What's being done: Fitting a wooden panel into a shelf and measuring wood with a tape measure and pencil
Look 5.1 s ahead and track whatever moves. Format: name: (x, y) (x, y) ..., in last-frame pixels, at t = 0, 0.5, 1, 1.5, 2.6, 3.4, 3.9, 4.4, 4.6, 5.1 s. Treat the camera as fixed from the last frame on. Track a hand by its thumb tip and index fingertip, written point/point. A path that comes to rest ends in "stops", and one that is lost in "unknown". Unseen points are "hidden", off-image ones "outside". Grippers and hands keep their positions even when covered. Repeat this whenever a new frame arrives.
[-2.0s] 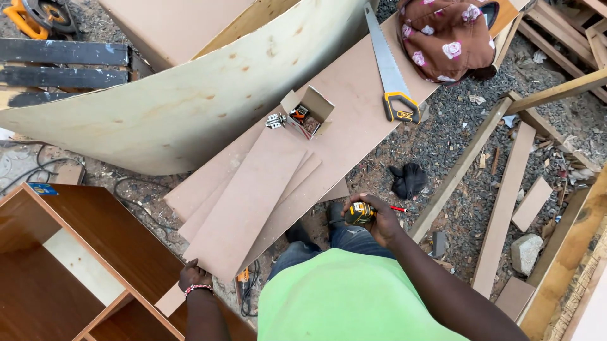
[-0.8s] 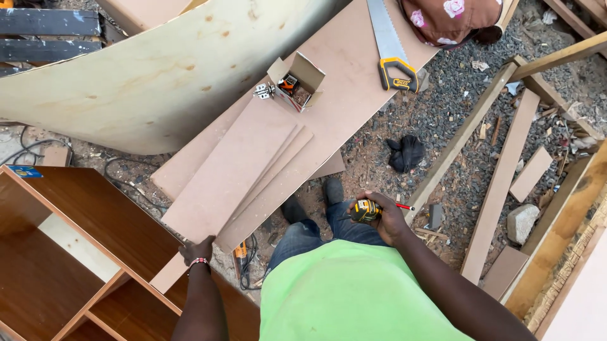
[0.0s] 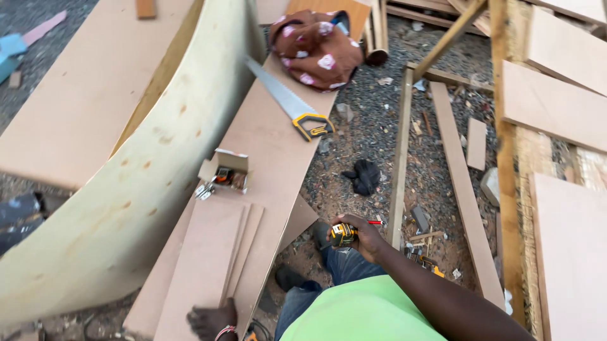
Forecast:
yellow and black tape measure: (342, 234) (396, 168) (423, 104) (413, 91) (524, 287) outside outside outside outside outside
red pencil: (373, 223) (426, 171) (449, 112) (501, 146) (516, 295) outside outside outside outside outside
narrow pinkish wooden panel: (201, 270) (198, 236) stops
left hand: (231, 294)/(188, 306) (302, 199)/(284, 188) (409, 112)/(410, 107) (425, 87)/(424, 99) (548, 287)/(532, 283) outside outside outside outside outside
right hand: (340, 216)/(332, 223) (404, 154)/(391, 158) (449, 93)/(433, 99) (508, 125)/(488, 119) (534, 271)/(538, 288) outside outside outside outside outside

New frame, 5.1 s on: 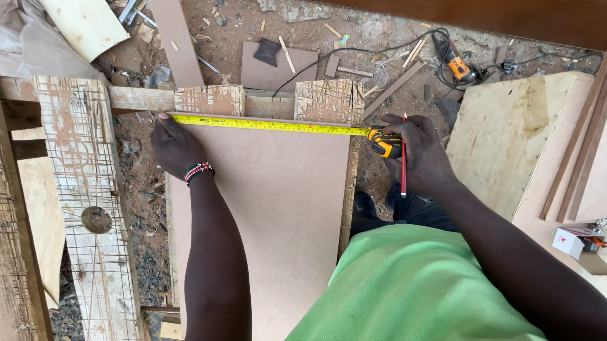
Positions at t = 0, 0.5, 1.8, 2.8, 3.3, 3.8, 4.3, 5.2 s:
yellow and black tape measure: (385, 143) (384, 144) (435, 147) (559, 131) outside hidden hidden hidden
red pencil: (404, 159) (401, 160) (450, 158) (566, 131) (599, 133) outside (526, 3) outside
left hand: (157, 114)/(169, 118) (159, 115)/(168, 118) (180, 117)/(157, 111) unknown
right hand: (384, 155)/(385, 132) (386, 155)/(384, 135) (423, 163)/(438, 142) (582, 116)/(571, 125) (606, 134)/outside outside outside/(532, 5) outside

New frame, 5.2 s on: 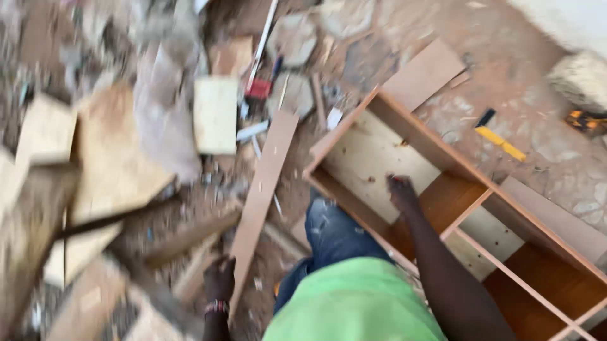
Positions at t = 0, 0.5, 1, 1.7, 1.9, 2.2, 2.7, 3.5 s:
red pencil: (395, 178) (381, 188) (333, 135) (358, 104) (386, 98) (439, 100) (487, 122) (548, 207)
left hand: (232, 257)/(229, 254) (236, 76)/(239, 80) (262, 16)/(269, 18) outside outside outside outside outside
right hand: (387, 177)/(389, 187) (378, 177)/(373, 189) (332, 129)/(327, 135) (366, 93)/(350, 102) (395, 88)/(376, 95) (450, 93)/(432, 95) (497, 120)/(492, 118) (561, 219)/(544, 204)

